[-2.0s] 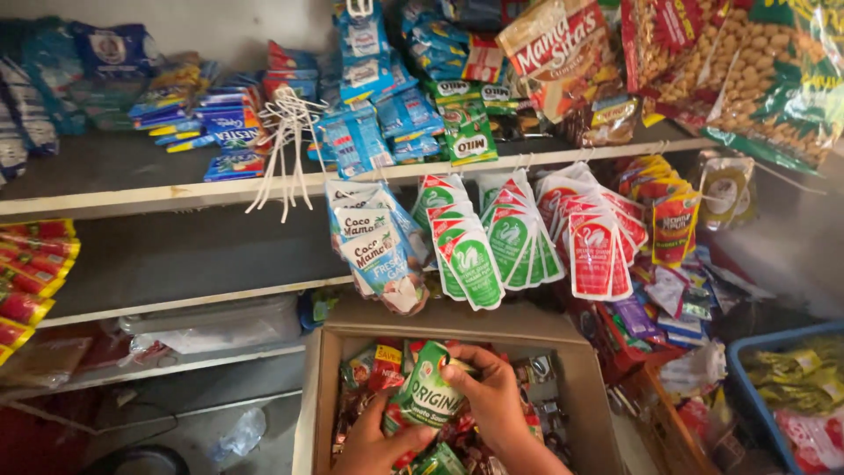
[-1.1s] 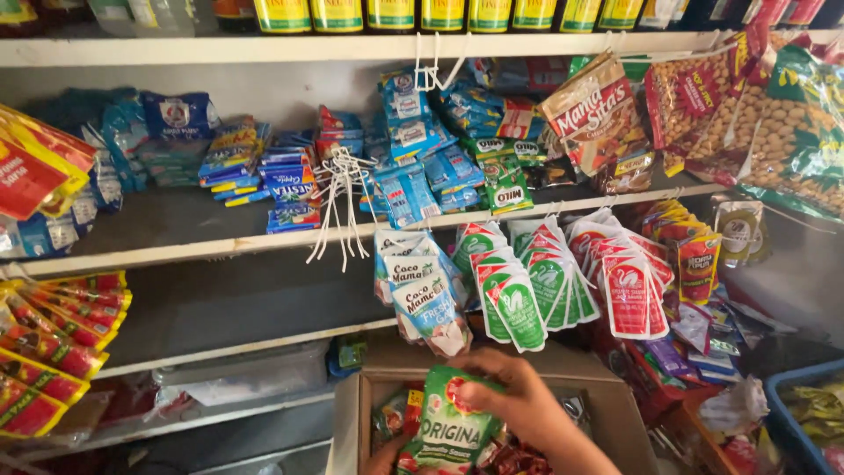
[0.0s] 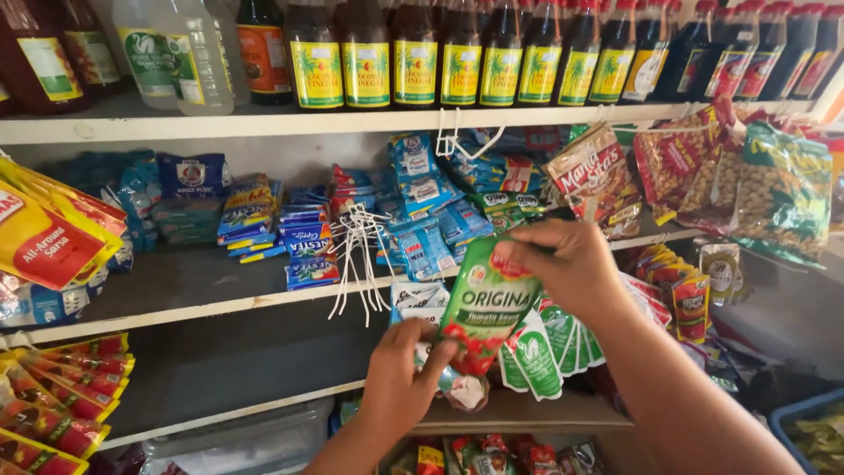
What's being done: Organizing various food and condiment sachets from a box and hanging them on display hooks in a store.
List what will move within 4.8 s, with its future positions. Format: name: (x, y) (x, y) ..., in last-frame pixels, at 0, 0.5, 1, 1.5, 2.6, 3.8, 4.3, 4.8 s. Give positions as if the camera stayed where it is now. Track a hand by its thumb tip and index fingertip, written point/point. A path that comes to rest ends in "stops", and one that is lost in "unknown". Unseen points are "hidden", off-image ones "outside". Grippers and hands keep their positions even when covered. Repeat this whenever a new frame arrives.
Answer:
green Del Monte tomato sauce pouch: (488, 303) (519, 224) (514, 206) (517, 200) (486, 217) (446, 192) (453, 199) (457, 202)
left hand: (448, 344)/(429, 344) (508, 145)/(504, 153) (499, 126)/(494, 140) (503, 121)/(499, 134) (470, 150)/(465, 160) (430, 200)/(413, 205) (417, 213)/(432, 219) (425, 219)/(424, 229)
right hand: (501, 250)/(502, 243) (530, 156)/(529, 146) (521, 138)/(517, 135) (526, 133)/(522, 127) (491, 161)/(487, 160) (450, 214)/(450, 207) (466, 246)/(465, 246) (475, 244)/(475, 249)

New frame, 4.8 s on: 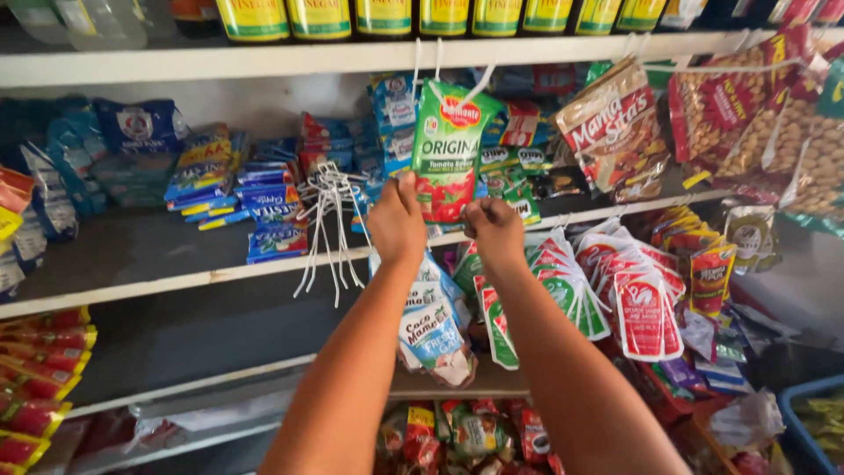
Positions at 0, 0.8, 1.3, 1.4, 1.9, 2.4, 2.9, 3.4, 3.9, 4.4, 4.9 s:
green Del Monte tomato sauce pouch: (448, 152) hidden hidden hidden hidden hidden hidden hidden hidden hidden (431, 146)
green Del Monte tomato sauce pouch: hidden hidden hidden hidden hidden hidden hidden (432, 412) (450, 458) (466, 440) (528, 440)
left hand: (408, 174)/(408, 185) (448, 439)/(447, 428) (415, 457)/(409, 433) (413, 452)/(407, 423) (420, 438)/(406, 434) (463, 435)/(469, 428) (452, 459)/(457, 448) (470, 459)/(474, 453) (427, 449)/outside (459, 437)/(448, 436) outside
right hand: (471, 202)/(470, 208) (463, 442)/(460, 440) outside outside outside outside outside outside (456, 463)/(466, 433) outside (534, 440)/(532, 428)

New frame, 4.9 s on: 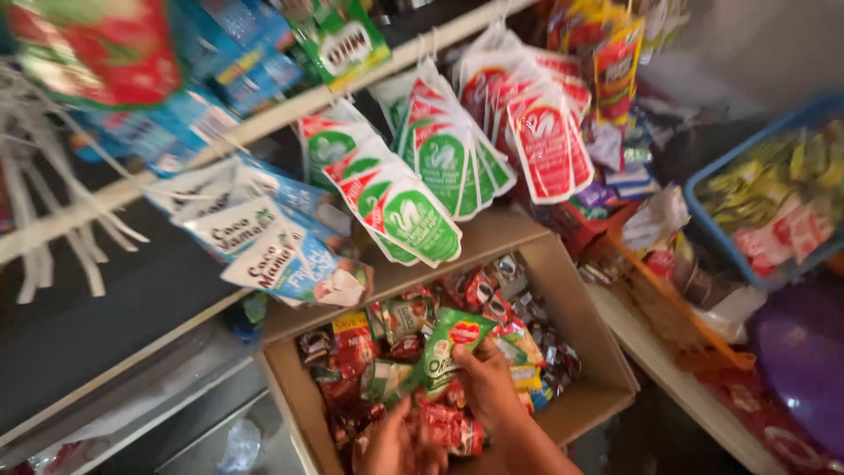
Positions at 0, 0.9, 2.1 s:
green Del Monte tomato sauce pouch: (450, 350) (331, 397) outside
left hand: (407, 405)/(418, 431) (316, 465)/(299, 417) unknown
right hand: (455, 349)/(453, 335) (325, 375)/(316, 356) unknown

